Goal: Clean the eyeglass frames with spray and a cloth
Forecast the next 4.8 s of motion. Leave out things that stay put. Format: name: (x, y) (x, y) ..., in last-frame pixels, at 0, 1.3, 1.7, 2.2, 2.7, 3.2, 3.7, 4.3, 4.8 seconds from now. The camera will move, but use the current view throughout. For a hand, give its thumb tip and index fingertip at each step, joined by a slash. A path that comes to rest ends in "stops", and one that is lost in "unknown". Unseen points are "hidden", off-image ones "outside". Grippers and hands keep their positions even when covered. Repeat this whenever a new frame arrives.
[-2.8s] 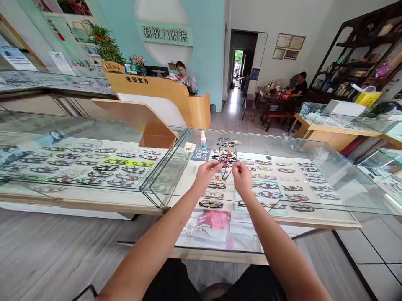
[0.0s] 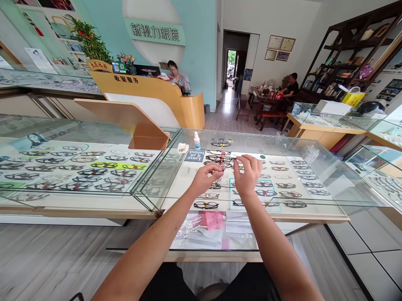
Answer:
small white spray bottle with blue label: (197, 141) (197, 141) (197, 141) (197, 141) (197, 141) (197, 141) (195, 138) (208, 147) (198, 168)
left hand: (224, 174)/(222, 173) (222, 172)/(220, 172) (221, 171)/(220, 171) (216, 164)/(215, 165) (217, 166)/(217, 165) (203, 152)/(204, 162) (199, 139)/(193, 135) (214, 151)/(212, 142) (190, 154)/(201, 172)
right hand: (236, 159)/(235, 158) (236, 159)/(234, 158) (237, 161)/(236, 152) (235, 162)/(233, 159) (216, 170)/(215, 165) (221, 169)/(220, 165) (220, 170)/(218, 167) (228, 165)/(225, 163) (221, 169)/(218, 169)

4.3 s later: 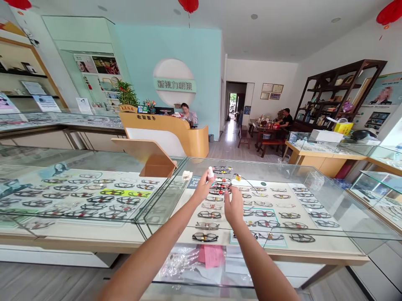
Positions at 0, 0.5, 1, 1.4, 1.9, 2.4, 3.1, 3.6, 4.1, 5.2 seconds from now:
thin-rimmed eyeglasses: (231, 183) (225, 185) (218, 193) (224, 190) (228, 190) (230, 191) (230, 189) (228, 187) (228, 187) (220, 190)
small white spray bottle with blue label: (210, 174) (199, 194) (205, 194) (210, 198) (197, 186) (164, 188) stops
beige cleaning cloth: (187, 175) (187, 175) (187, 175) (187, 175) (187, 175) (187, 175) (187, 175) (190, 174) (190, 177) (214, 184)
left hand: (215, 177)/(214, 169) (195, 180)/(203, 197) (207, 186)/(211, 199) (214, 189)/(215, 203) (201, 182)/(201, 186) (171, 187)/(166, 185) (190, 179)/(181, 170) (197, 176)/(193, 173) (192, 173)/(186, 173) (211, 182)/(214, 182)
right hand: (227, 190)/(226, 189) (221, 194)/(218, 195) (216, 197)/(211, 204) (226, 189)/(220, 194) (228, 189)/(221, 193) (227, 193)/(222, 196) (230, 190)/(223, 194) (228, 191)/(222, 195) (228, 191)/(221, 195) (219, 195)/(212, 201)

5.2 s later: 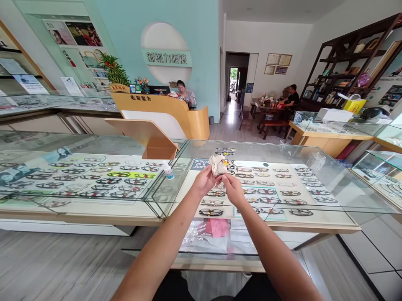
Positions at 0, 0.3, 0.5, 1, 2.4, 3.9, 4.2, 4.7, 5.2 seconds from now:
left hand: (213, 163)/(217, 163) (218, 164)/(219, 167) (218, 165)/(220, 169) (221, 171)/(223, 171) (215, 163)/(221, 169) (216, 164)/(219, 171) (221, 174)/(222, 169) (222, 173)/(221, 170) (222, 170)/(223, 170)

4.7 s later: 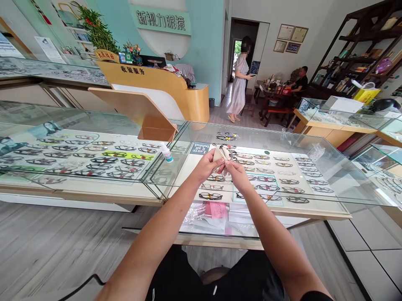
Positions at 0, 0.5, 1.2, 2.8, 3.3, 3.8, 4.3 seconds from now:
thin-rimmed eyeglasses: (225, 161) (226, 161) (234, 155) stops
beige cleaning cloth: (219, 156) (221, 155) (222, 157) (227, 165) stops
left hand: (225, 159)/(224, 156) (226, 157)/(226, 157) (218, 146)/(226, 152) (230, 158)/(233, 162) (229, 156)/(230, 160) (232, 159)/(230, 164) (229, 158)/(231, 166)
right hand: (225, 160)/(221, 172) (226, 159)/(221, 171) (240, 152)/(231, 162) (234, 155)/(226, 157) stops

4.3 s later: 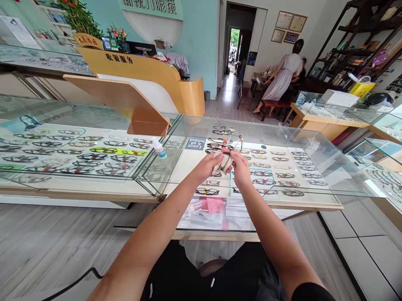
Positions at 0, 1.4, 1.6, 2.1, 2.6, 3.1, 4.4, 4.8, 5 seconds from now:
thin-rimmed eyeglasses: (228, 153) (227, 151) (227, 151) (227, 151) (226, 151) (241, 148) (229, 160) stops
beige cleaning cloth: (222, 162) (222, 159) (220, 160) (220, 160) (220, 160) (217, 154) hidden hidden hidden
left hand: (225, 154)/(227, 161) (230, 163)/(229, 162) (224, 154)/(226, 157) (226, 155)/(227, 157) (228, 156)/(228, 157) (217, 145)/(219, 153) (223, 160)/(210, 136) (227, 164)/(221, 146) (229, 167)/(222, 150)
right hand: (230, 152)/(221, 153) (230, 151)/(222, 154) (226, 154)/(223, 167) (226, 154)/(219, 160) (228, 152)/(220, 158) (246, 145)/(239, 147) (235, 154)/(228, 162) (235, 160)/(231, 171) (236, 161)/(232, 171)

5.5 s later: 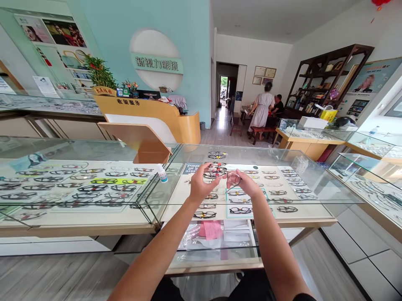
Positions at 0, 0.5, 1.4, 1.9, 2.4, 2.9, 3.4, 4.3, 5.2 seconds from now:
thin-rimmed eyeglasses: (223, 175) (220, 138) (225, 107) (226, 114) (224, 124) (216, 152) (222, 160) (221, 167) (220, 168)
left hand: (219, 176)/(211, 164) (214, 144)/(192, 127) (224, 122)/(188, 97) (218, 129)/(188, 98) (219, 138)/(191, 111) (213, 159)/(196, 148) (224, 166)/(208, 154) (216, 171)/(204, 162) (219, 173)/(202, 162)
right hand: (235, 170)/(226, 179) (233, 149)/(244, 130) (247, 124)/(260, 103) (243, 131)/(263, 103) (241, 140)/(257, 116) (228, 159)/(238, 146) (235, 166)/(240, 157) (227, 171)/(236, 163) (229, 173)/(235, 163)

